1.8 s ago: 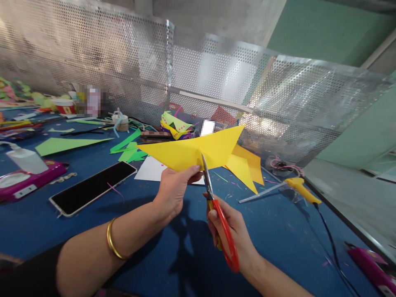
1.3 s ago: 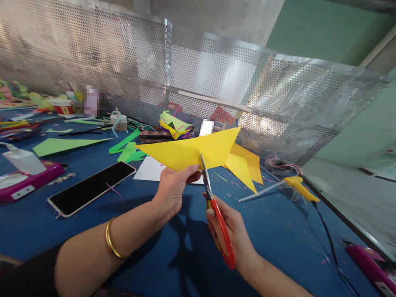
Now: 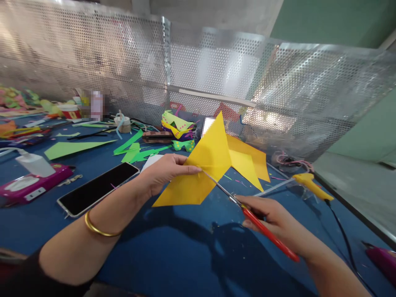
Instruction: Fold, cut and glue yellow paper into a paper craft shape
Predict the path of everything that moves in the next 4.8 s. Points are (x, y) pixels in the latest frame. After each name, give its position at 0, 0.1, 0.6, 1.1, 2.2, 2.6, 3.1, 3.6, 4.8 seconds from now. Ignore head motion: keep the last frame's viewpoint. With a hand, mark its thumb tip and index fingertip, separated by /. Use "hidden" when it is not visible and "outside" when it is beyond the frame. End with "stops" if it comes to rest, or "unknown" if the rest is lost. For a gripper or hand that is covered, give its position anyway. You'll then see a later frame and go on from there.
folded yellow paper craft: (200, 167) (199, 169) (199, 168) (199, 170) (198, 171) (199, 172) (200, 174) stops
scissors with red and yellow handles: (247, 212) (246, 213) (245, 214) (244, 215) (238, 219) (240, 218) (242, 220) stops
left hand: (203, 169)/(200, 165) (203, 172)/(203, 167) (203, 171)/(202, 166) (203, 173)/(202, 169) (201, 174)/(202, 171) (203, 175)/(202, 174) (204, 178)/(203, 177) stops
right hand: (240, 222)/(228, 199) (239, 222)/(227, 199) (237, 223)/(228, 199) (233, 224)/(229, 209) (225, 223)/(228, 221) (228, 224)/(231, 222) (227, 224)/(231, 226) (224, 223)/(229, 226) (223, 223)/(228, 226)

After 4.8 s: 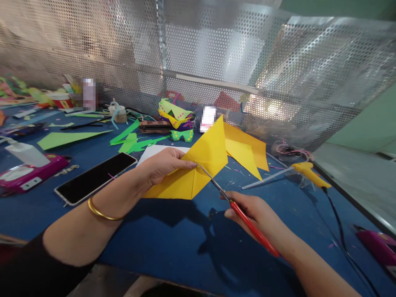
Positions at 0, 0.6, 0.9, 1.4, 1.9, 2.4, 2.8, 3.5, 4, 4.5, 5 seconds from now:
folded yellow paper craft: (197, 164) (196, 164) (196, 164) (199, 167) (198, 167) (199, 167) (198, 169) (199, 167) (186, 150) (186, 158) (187, 160)
scissors with red and yellow handles: (236, 208) (236, 208) (236, 208) (237, 209) (238, 209) (239, 208) (238, 209) (237, 208) (246, 205) (242, 176) (232, 158)
left hand: (201, 167)/(200, 166) (201, 166)/(201, 166) (200, 166)/(200, 165) (204, 170)/(202, 170) (202, 170)/(202, 170) (202, 170)/(202, 171) (203, 172)/(202, 173) (203, 171)/(203, 172) (192, 148)/(190, 151) (192, 152)/(188, 153) (192, 156)/(194, 158)
right hand: (221, 210)/(225, 213) (220, 211)/(225, 214) (221, 211)/(225, 211) (221, 211)/(222, 207) (221, 211)/(221, 206) (226, 214)/(223, 208) (221, 212)/(222, 207) (222, 212)/(221, 206) (236, 215)/(235, 194) (240, 182)/(242, 172) (234, 162)/(236, 160)

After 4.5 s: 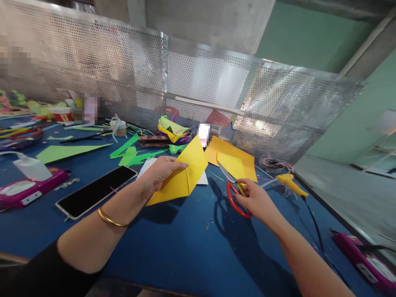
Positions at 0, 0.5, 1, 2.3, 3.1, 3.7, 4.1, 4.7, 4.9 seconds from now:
folded yellow paper craft: (186, 171) (188, 173) (196, 176) (192, 226) (192, 236) stops
scissors with red and yellow handles: (235, 186) (226, 170) (229, 176) stops
left hand: (192, 166)/(188, 167) (192, 169)/(193, 171) (201, 173)/(199, 175) (201, 215)/(198, 221) (199, 219)/(202, 227) (203, 219)/(198, 223) (200, 218)/(197, 224) stops
right hand: (233, 193)/(235, 183) (227, 174)/(230, 172) (220, 166)/(217, 175) (217, 230)/(209, 227) (216, 220)/(219, 231) (215, 217)/(220, 227) (217, 222)/(221, 228) (221, 224)/(226, 228) (220, 224)/(223, 222)

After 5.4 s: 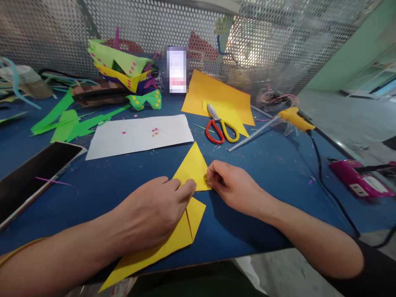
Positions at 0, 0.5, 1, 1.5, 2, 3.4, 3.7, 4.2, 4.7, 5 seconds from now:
folded yellow paper craft: (184, 206) (184, 207) (187, 208) (186, 209) (188, 209) (169, 198) (151, 171) (147, 163) (151, 166) (153, 172)
left hand: (176, 204)/(182, 204) (177, 203)/(185, 200) (176, 205)/(191, 197) (178, 206)/(187, 201) (179, 207)/(183, 204) (174, 165)/(172, 148) (166, 135)/(175, 144) (165, 145)/(168, 145) (168, 147)/(171, 147) (172, 152)/(173, 152)
right hand: (213, 182)/(212, 182) (209, 184)/(212, 185) (230, 174)/(227, 166) (207, 217)/(194, 195) (203, 225)/(192, 196) (207, 187)/(195, 181) (186, 145)/(166, 140) (162, 140)/(170, 143) (168, 137)/(184, 150) (171, 143)/(193, 153)

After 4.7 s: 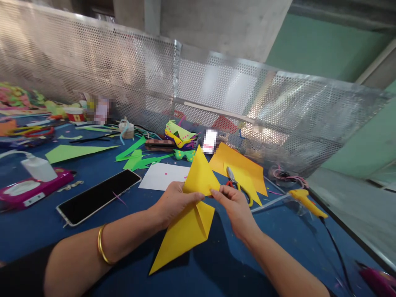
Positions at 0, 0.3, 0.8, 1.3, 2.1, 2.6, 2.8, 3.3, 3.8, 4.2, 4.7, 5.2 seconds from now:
right hand: (210, 189)/(216, 200) (210, 193)/(221, 205) (209, 194)/(209, 196) (211, 192)/(211, 193) (213, 191)/(217, 200) unknown

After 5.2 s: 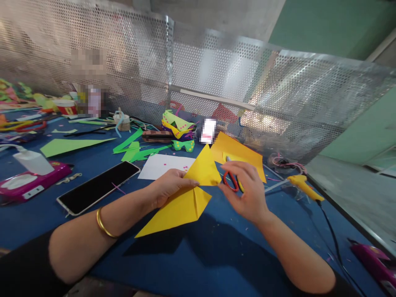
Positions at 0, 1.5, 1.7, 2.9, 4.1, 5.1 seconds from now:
folded yellow paper craft: (191, 191) (197, 226) (195, 226) (193, 221) (197, 222) (226, 182)
left hand: (203, 185)/(202, 186) (187, 253)/(193, 247) (187, 253)/(189, 248) (182, 233)/(180, 244) (183, 243)/(190, 238) (204, 146)/(204, 144)
right hand: (220, 182)/(219, 171) (205, 244)/(205, 242) (202, 237)/(200, 232) (199, 228)/(203, 231) (199, 231)/(202, 213) (221, 179)/(222, 169)

